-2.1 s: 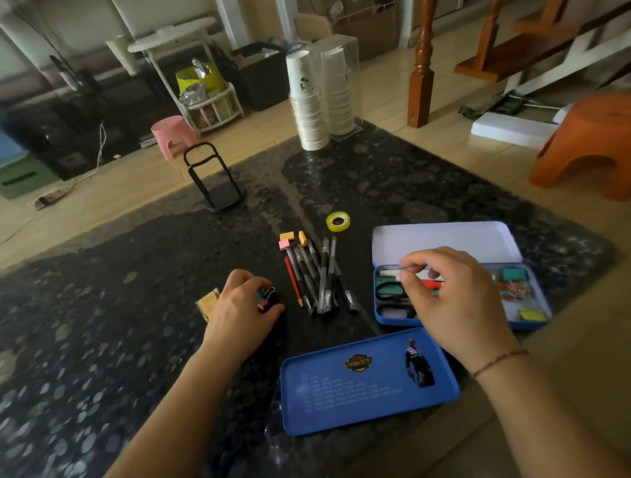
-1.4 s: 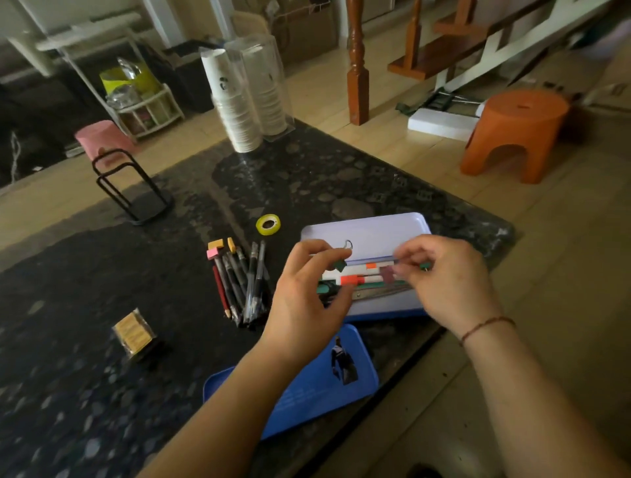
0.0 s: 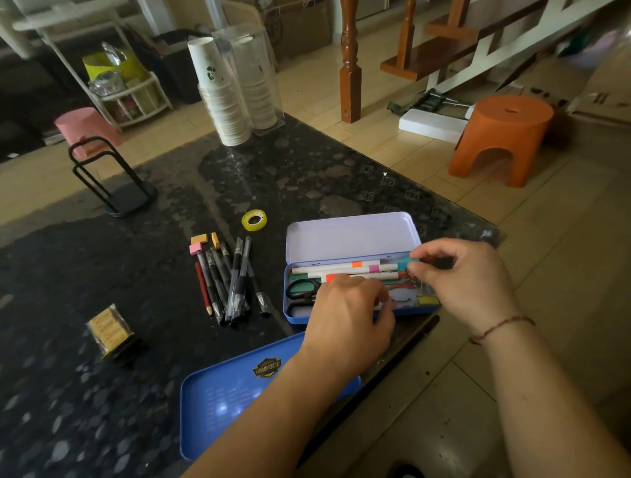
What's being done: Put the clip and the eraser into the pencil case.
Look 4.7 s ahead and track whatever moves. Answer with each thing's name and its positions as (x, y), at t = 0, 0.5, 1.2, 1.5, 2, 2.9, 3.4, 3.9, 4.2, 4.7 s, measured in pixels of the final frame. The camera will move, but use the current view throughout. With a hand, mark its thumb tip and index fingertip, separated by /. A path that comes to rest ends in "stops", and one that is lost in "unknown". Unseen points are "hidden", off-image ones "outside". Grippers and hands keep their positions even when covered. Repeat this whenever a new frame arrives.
yellow eraser in clear wrapper: (110, 329) (110, 329) (110, 329) (110, 329) (107, 320) (357, 281) (358, 301) (360, 301) (349, 289) (349, 289)
left hand: (395, 299)/(388, 297) (392, 311)/(391, 298) (388, 307)/(396, 294) (308, 270)/(304, 259) (111, 340)/(115, 331) (333, 263)/(339, 263) (338, 283)/(342, 281) (341, 287)/(345, 282) (267, 286)/(258, 264) (206, 317)/(209, 292)
right hand: (406, 264)/(411, 258) (408, 270)/(411, 273) (394, 285)/(400, 274) (386, 268)/(394, 261) (368, 253)/(371, 247) (377, 270)/(369, 269) (370, 289)/(369, 288) (370, 293)/(370, 283) (399, 263)/(406, 253) (406, 262)/(407, 246)

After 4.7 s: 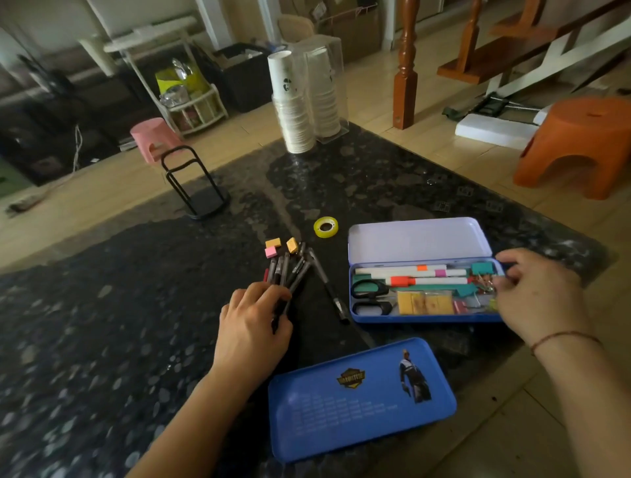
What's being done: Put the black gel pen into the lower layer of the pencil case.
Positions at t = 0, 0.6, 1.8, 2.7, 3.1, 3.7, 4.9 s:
blue pencil case tray: (361, 398) (346, 410) (356, 391) (348, 389) stops
black gel pen: hidden hidden (273, 407) (286, 376) (265, 379) stops
black gel pen: (326, 283) (326, 283) (326, 283) (326, 283) (326, 283) (306, 270) (300, 375)
left hand: (285, 320)/(289, 296) (285, 387)/(279, 343) (305, 420)/(300, 373) (287, 390)/(289, 364) (283, 384)/(284, 357) (280, 385)/(284, 370) (285, 386)/(281, 361)
right hand: (497, 279)/(497, 262) (286, 358)/(289, 354) (346, 391)/(328, 391) (337, 373)/(341, 367) (303, 339)/(313, 322) (286, 295)/(306, 294) (314, 329)/(306, 318)

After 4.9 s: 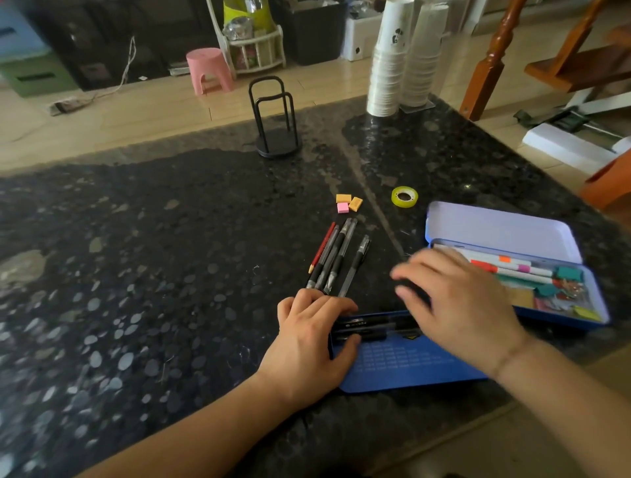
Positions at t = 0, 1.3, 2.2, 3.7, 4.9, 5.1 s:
black gel pen: (354, 266) (393, 339) stops
black gel pen: (340, 257) (340, 257) (340, 257) (389, 353) stops
black gel pen: (332, 255) (332, 255) (332, 255) (332, 255) (326, 268) (345, 255)
left hand: (360, 335)/(358, 312) (366, 345)/(361, 320) (367, 347)/(362, 317) (361, 353)/(362, 316) (367, 358)/(361, 317) (369, 358)/(363, 318)
right hand: (401, 290)/(393, 277) (425, 341)/(424, 330) (421, 354)/(427, 344) (415, 365)/(411, 353) (356, 242)/(354, 238) (386, 244)/(377, 237)

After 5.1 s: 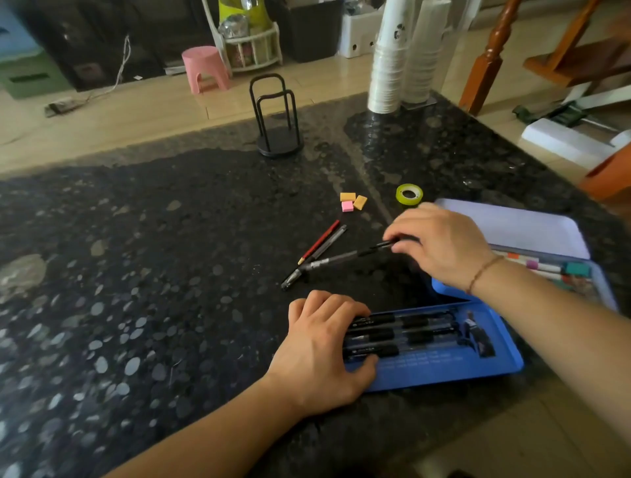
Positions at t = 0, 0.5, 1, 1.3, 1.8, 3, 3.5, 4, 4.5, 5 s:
blue pencil case tray: (429, 346) (428, 348) (430, 347) (415, 349) (415, 348) (422, 347) (433, 347) (427, 346) (425, 349) (430, 348)
black gel pen: (353, 254) (416, 358) (411, 361) stops
black gel pen: (315, 256) (315, 256) (315, 256) (315, 256) (304, 258) (408, 368) stops
red pencil: (319, 241) (319, 241) (319, 241) (319, 241) (319, 241) (319, 241) (319, 241) (355, 250) (405, 364) (403, 381)
left hand: (380, 358)/(373, 317) (388, 356)/(374, 313) (386, 362)/(374, 314) (384, 357)/(371, 311) (384, 357)/(371, 311) (374, 354)/(374, 316) (394, 375)/(378, 305) (383, 362)/(373, 307) (371, 363)/(378, 313) (375, 356)/(377, 308)
right hand: (393, 243)/(384, 235) (465, 356)/(459, 348) (379, 264)/(367, 254) (313, 263)/(306, 254) (318, 253)/(316, 242) (434, 363)/(434, 360) (384, 269)/(377, 261) (370, 254)/(367, 251) (425, 362)/(417, 357) (434, 372)/(423, 360)

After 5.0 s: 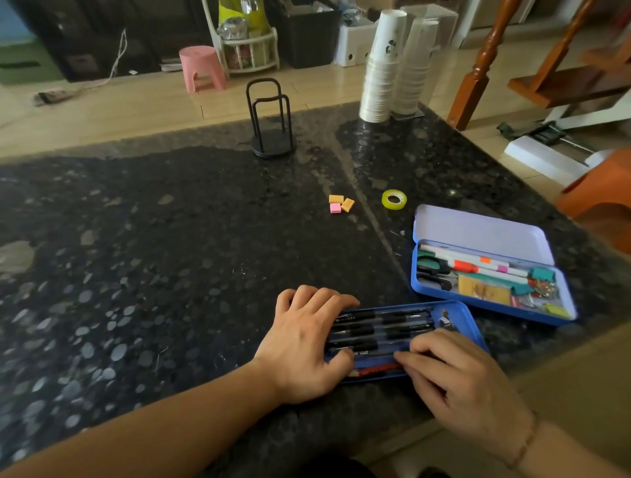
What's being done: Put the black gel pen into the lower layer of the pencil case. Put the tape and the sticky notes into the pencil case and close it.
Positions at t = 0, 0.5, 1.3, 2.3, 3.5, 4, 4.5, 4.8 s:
red pencil: (378, 370) (410, 341) (388, 368) stops
yellow tape roll: (394, 199) (394, 199) (394, 199) (394, 199) (454, 329) (445, 318) stops
small orange sticky note pad: (348, 205) (348, 205) (348, 205) (348, 205) (348, 205) (348, 205) (348, 206) (422, 242)
left hand: (353, 348)/(358, 304) (363, 363)/(362, 305) (374, 374)/(363, 304) (376, 382)/(363, 309) (377, 382)/(362, 304) (380, 383)/(361, 299) (377, 378)/(359, 295) (376, 378)/(359, 296)
right hand: (407, 363)/(398, 353) (436, 339)/(431, 337) (434, 352)/(445, 311) (429, 403)/(462, 316) (450, 352)/(437, 312) (446, 329)/(449, 301) (338, 212)/(349, 203) (423, 250)/(414, 232)

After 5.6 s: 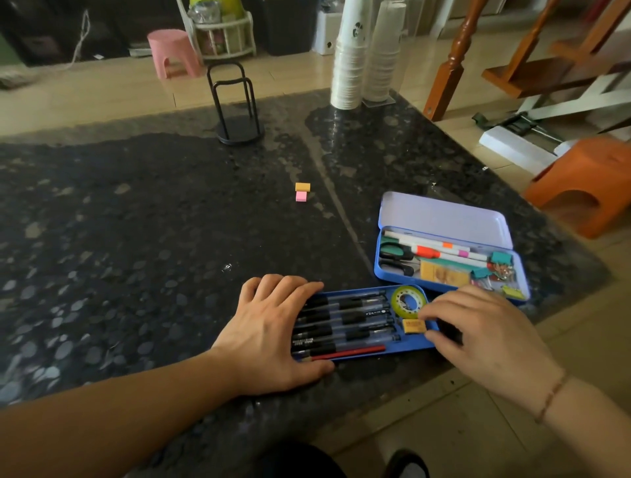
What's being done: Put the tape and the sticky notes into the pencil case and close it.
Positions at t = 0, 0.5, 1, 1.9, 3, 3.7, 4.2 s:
small orange sticky note pad: (303, 186) (303, 186) (338, 228) (427, 331) (425, 328) (428, 341) (428, 341)
small pink sticky note pad: (301, 196) (301, 196) (301, 196) (301, 196) (301, 196) (303, 205) (425, 329)
right hand: (429, 341)/(422, 326) (404, 311)/(399, 306) (319, 196)/(300, 190) (424, 326)/(416, 325) (412, 339)/(422, 329) (293, 212)/(290, 200) (429, 331)/(418, 325)

